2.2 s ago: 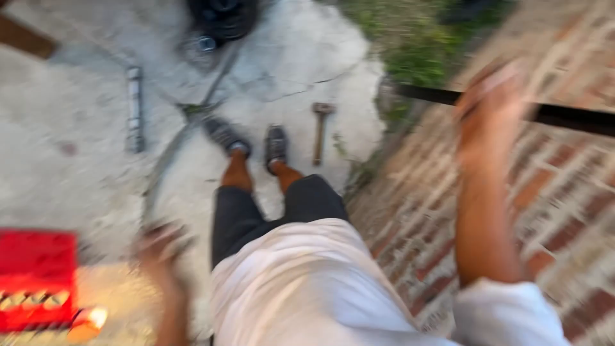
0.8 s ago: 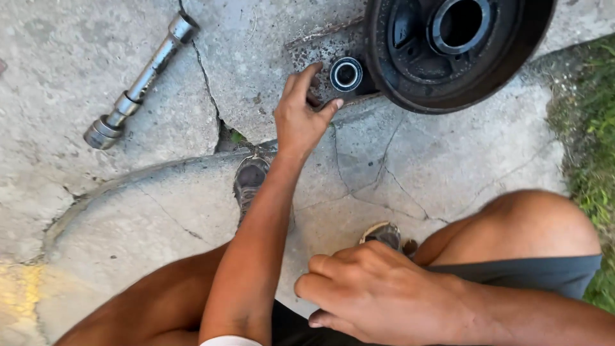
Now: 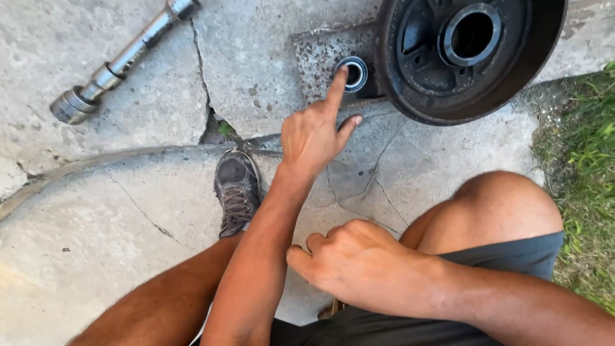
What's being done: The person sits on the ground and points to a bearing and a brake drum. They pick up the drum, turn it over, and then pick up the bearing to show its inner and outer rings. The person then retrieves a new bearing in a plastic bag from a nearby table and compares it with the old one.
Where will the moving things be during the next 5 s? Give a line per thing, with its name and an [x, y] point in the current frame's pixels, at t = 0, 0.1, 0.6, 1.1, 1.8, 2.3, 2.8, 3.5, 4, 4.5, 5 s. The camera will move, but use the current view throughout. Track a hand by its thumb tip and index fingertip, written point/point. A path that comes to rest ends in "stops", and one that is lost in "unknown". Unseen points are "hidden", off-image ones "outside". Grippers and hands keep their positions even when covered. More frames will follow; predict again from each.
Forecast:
left hand: [363, 118]/[341, 70] [366, 116]/[342, 63] [368, 138]/[356, 88] [353, 139]/[341, 93] [367, 139]/[354, 92] [361, 137]/[349, 92] [357, 127]/[337, 80] [387, 119]/[363, 65] [365, 139]/[349, 89] [352, 127]/[336, 84] [377, 131]/[360, 87]
right hand: [320, 266]/[316, 263] [312, 309]/[316, 262] [310, 297]/[317, 256] [324, 263]/[317, 258] [326, 264]/[319, 259] [328, 265]/[321, 262] [328, 266]/[322, 262] [334, 266]/[327, 263] stops

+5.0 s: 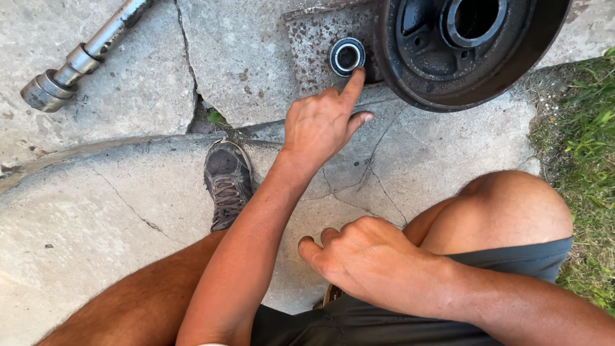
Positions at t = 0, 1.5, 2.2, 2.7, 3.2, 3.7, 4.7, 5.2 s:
left hand: [374, 118]/[357, 71] [379, 111]/[361, 63] [347, 95]/[333, 53] [364, 110]/[342, 75] [364, 85]/[344, 39] [355, 91]/[344, 31] [345, 87]/[337, 40] [347, 87]/[339, 40]
right hand: [332, 259]/[325, 254] [336, 260]/[330, 254] [340, 258]/[332, 254] [341, 256]/[333, 252] [343, 258]/[335, 252] [340, 256]/[334, 253] [363, 224]/[360, 211] [456, 90]/[468, 32]

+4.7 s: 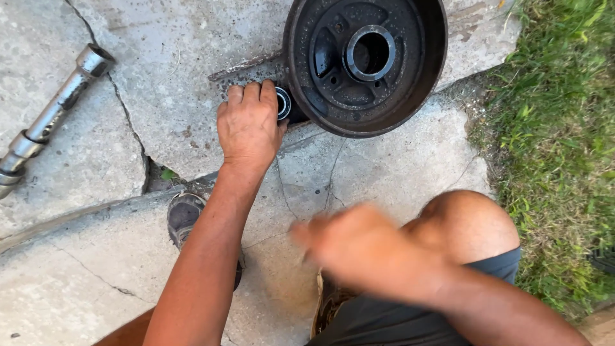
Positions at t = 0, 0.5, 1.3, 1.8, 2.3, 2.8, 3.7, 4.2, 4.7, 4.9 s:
dark rusty brake drum: [366, 55] [366, 55] [366, 55] [366, 55] [366, 55] [366, 55] [366, 55] [369, 54] [370, 57] [392, 49]
left hand: [285, 126]/[266, 88] [286, 125]/[267, 87] [286, 125]/[267, 92] [286, 126]/[267, 90] [285, 127]/[267, 93] [285, 125]/[266, 87] [285, 128]/[266, 85] [298, 82]/[268, 46] [296, 81]/[291, 67] [301, 84]/[301, 53]
right hand: [316, 255]/[312, 241] [372, 117]/[372, 66] [348, 94]/[351, 46] [357, 115]/[354, 67] [403, 95]/[387, 64] [395, 95]/[365, 65] [413, 110]/[426, 97] [433, 65]/[438, 46] [431, 58]/[440, 40] [458, 58]/[490, 7]

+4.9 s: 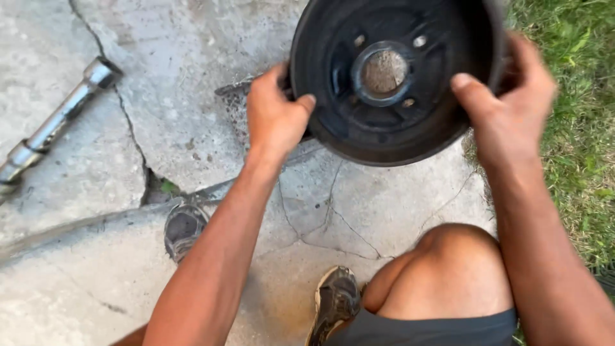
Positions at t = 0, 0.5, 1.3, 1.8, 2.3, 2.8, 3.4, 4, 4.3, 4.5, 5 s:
dark rusty brake drum: [396, 67] [466, 67] [453, 75] [448, 92] [442, 98] [439, 96] [372, 152] [357, 178] stops
left hand: [307, 98]/[307, 70] [335, 97]/[337, 57] [361, 119]/[347, 82] [394, 148]/[362, 100] [404, 133]/[358, 99] [403, 151]/[360, 106] [363, 194]/[341, 152] [319, 226]/[312, 212] [309, 229]/[307, 215] stops
right hand: [458, 78]/[487, 32] [551, 97]/outside [540, 103]/outside [531, 124]/[590, 88] [523, 132]/[576, 98] [506, 120]/[551, 80] [405, 209]/[429, 181] [347, 258]/[339, 261] [336, 262]/[336, 262] stops

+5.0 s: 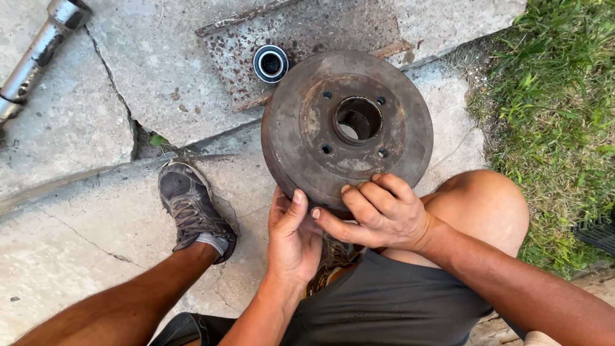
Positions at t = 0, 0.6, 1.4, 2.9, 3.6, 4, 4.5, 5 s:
dark rusty brake drum: [348, 130] [347, 129] [346, 128] [407, 9] [368, 13] stops
steel wheel bearing: [270, 63] [270, 63] [270, 63] [270, 63] [270, 63] [270, 63] [233, 29] [285, 68]
left hand: [300, 186]/[297, 167] [299, 185]/[297, 167] [297, 185]/[296, 166] [373, 98]/[326, 59] [354, 110]/[309, 74] [290, 82]/[248, 22] [255, 40]/outside [308, 101]/[267, 30]
right hand: [329, 210]/[323, 211] [328, 206]/[318, 212] [326, 205]/[315, 210] [469, 26]/[482, 7] [424, 25]/outside outside [416, 50]/[438, 14] [312, 80]/[312, 36]

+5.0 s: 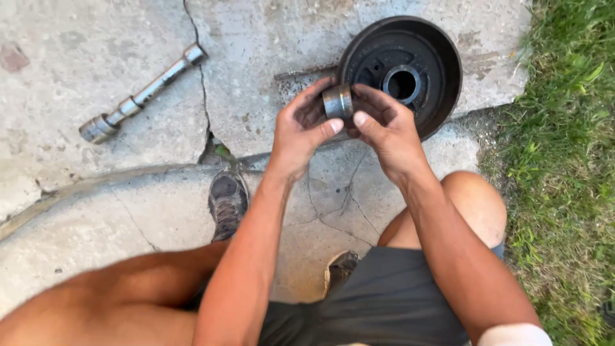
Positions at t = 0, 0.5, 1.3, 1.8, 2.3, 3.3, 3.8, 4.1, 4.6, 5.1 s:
steel wheel bearing: [337, 103] [325, 91] [319, 91] [317, 95] [314, 96] [301, 106] stops
left hand: [349, 126]/[330, 79] [330, 111]/[312, 68] [327, 112]/[307, 71] [328, 111]/[307, 74] [304, 106]/[302, 75] [290, 109]/[300, 78] [290, 108]/[301, 79] [292, 106]/[301, 80] stops
right hand: [354, 113]/[358, 87] [342, 104]/[344, 74] [338, 105]/[332, 74] [337, 112]/[336, 76] [327, 116]/[337, 78] [308, 121]/[321, 90] [307, 122]/[320, 89] [308, 120]/[320, 89] [313, 118]/[323, 86] [311, 119]/[310, 95]

